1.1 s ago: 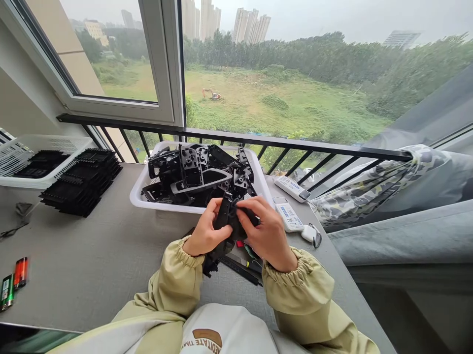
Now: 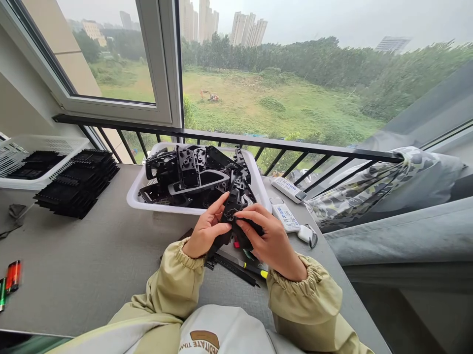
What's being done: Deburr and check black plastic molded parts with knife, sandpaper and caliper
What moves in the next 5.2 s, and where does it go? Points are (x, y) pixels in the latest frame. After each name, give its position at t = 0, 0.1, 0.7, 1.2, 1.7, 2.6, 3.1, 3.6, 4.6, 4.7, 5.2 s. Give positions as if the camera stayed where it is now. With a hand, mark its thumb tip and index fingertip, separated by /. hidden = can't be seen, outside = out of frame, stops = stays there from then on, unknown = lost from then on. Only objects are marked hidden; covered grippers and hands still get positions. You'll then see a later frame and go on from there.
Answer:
black plastic molded frame part: (225, 222) (225, 220) (223, 215) (224, 217) (220, 216) (218, 217) (217, 218) (223, 223) (215, 218) (213, 216) (210, 217)
black-handled deburring knife: (251, 225) (250, 225) (254, 219) (251, 225) (244, 231) (243, 230) (247, 238) (248, 217) (244, 230) (242, 235) (247, 246)
left hand: (232, 224)/(231, 191) (229, 220)/(226, 190) (225, 213)/(222, 190) (225, 215)/(225, 193) (217, 200)/(221, 198) unknown
right hand: (239, 219)/(231, 217) (240, 220)/(232, 218) (240, 211)/(236, 211) (240, 216)/(235, 216) (230, 224)/(223, 220) (235, 225)/(229, 222) (234, 233)/(224, 232) (247, 217)/(243, 208) (239, 229)/(233, 222) (236, 232)/(230, 226) (232, 249)/(229, 241)

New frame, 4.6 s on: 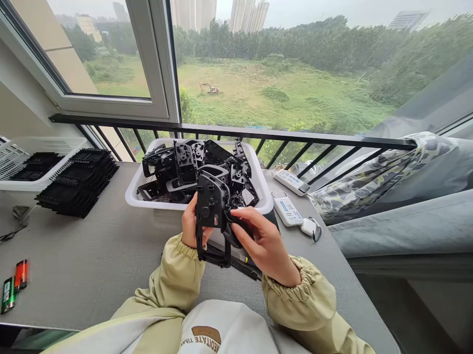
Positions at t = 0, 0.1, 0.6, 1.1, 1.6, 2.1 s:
black plastic molded frame part: (213, 214) (211, 213) (207, 214) (199, 209) stops
black-handled deburring knife: (241, 226) (240, 231) (245, 242) (244, 237) (243, 235) (233, 246)
left hand: (197, 192)/(205, 205) (196, 192)/(203, 205) (188, 191)/(195, 204) (172, 198)/(179, 196) (170, 199)/(175, 195) (176, 200)/(182, 201)
right hand: (236, 225)/(230, 218) (233, 229)/(227, 223) (230, 245)/(227, 238) (231, 233)/(230, 230) (234, 227)/(229, 227) (220, 239)/(211, 238)

